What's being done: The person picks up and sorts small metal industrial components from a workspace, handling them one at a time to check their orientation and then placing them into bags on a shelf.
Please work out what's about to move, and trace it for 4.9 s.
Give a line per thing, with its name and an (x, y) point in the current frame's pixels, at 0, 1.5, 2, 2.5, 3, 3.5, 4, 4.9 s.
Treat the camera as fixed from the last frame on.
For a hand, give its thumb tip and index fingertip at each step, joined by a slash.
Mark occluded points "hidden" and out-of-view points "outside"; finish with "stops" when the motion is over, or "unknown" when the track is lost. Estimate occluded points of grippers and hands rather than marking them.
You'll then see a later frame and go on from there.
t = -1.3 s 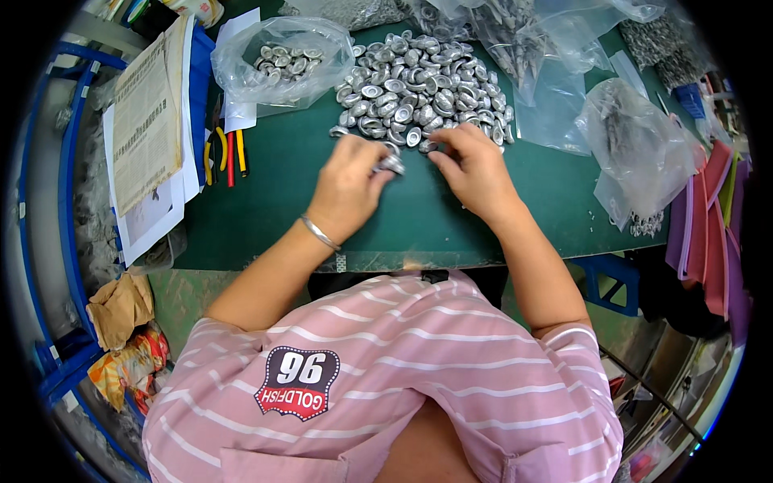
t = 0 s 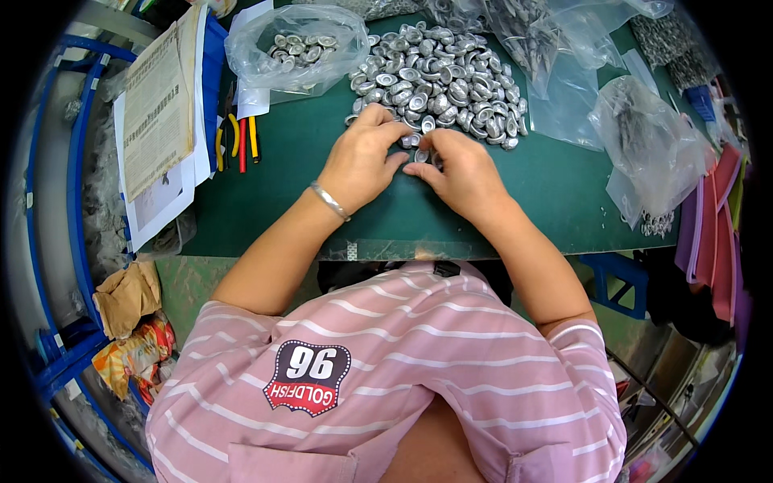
handful of silver oval metal caps: hidden (386, 159) (381, 119) (372, 116) (362, 113) (396, 156) (401, 170) hidden
handful of silver oval metal caps: hidden (477, 123) (498, 139) (481, 134) (490, 133) (487, 174) (409, 175) hidden
silver oval metal cap: hidden hidden hidden hidden (411, 127) (439, 157) hidden hidden
silver oval metal cap: hidden hidden hidden hidden (444, 126) (460, 147) hidden hidden
left hand: (399, 148)/(404, 128) (408, 133)/(412, 137) (414, 120)/(409, 111) (429, 152)/(426, 138) (400, 115)/(397, 115) (425, 152)/(428, 158) (394, 127)/(412, 128) (360, 119)/(353, 105)
right hand: (416, 164)/(429, 149) (444, 115)/(460, 123) (481, 109)/(472, 107) (458, 134)/(459, 129) (461, 133)/(461, 126) (474, 137)/(467, 147) (399, 155)/(400, 139) (431, 146)/(426, 133)

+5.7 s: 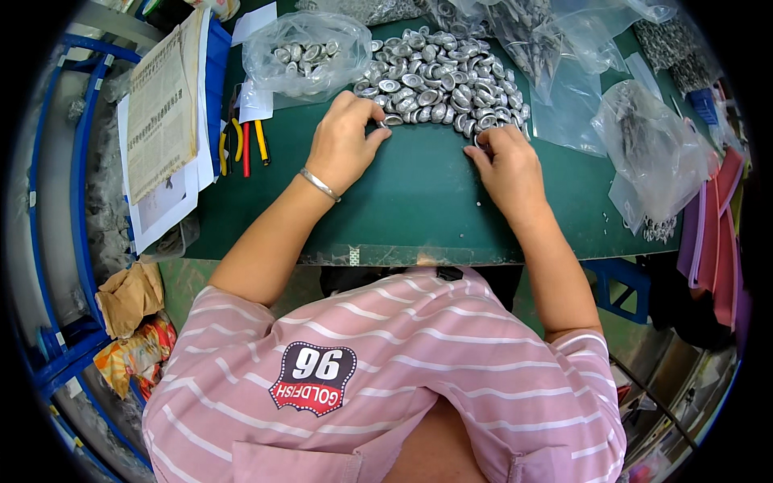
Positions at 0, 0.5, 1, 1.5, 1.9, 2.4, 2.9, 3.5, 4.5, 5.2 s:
handful of silver oval metal caps: (393, 146) (399, 135) hidden hidden hidden (405, 180) (409, 161) (414, 141) (403, 155) (404, 166)
handful of silver oval metal caps: (509, 162) (532, 180) hidden hidden hidden (537, 199) (513, 169) hidden (507, 169) (509, 192)
small cluster of silver oval metal caps: hidden hidden (397, 103) (467, 172) stops
left hand: (381, 130)/(377, 117) (387, 122)/(391, 125) (364, 115)/(380, 80) (398, 163)/(409, 137) (444, 167)/(439, 156) (421, 148)/(425, 163) (453, 161)/(447, 153) (441, 158)/(446, 148) (432, 130)/(432, 135) (429, 173)/(421, 173)
right hand: (475, 148)/(486, 145) (514, 150)/(510, 144) (428, 118)/(409, 93) (501, 193)/(490, 167) (478, 173)/(487, 168) (531, 167)/(522, 163) (488, 167)/(491, 159) (477, 191)/(486, 180) (486, 171)/(487, 167) (501, 162)/(494, 161)

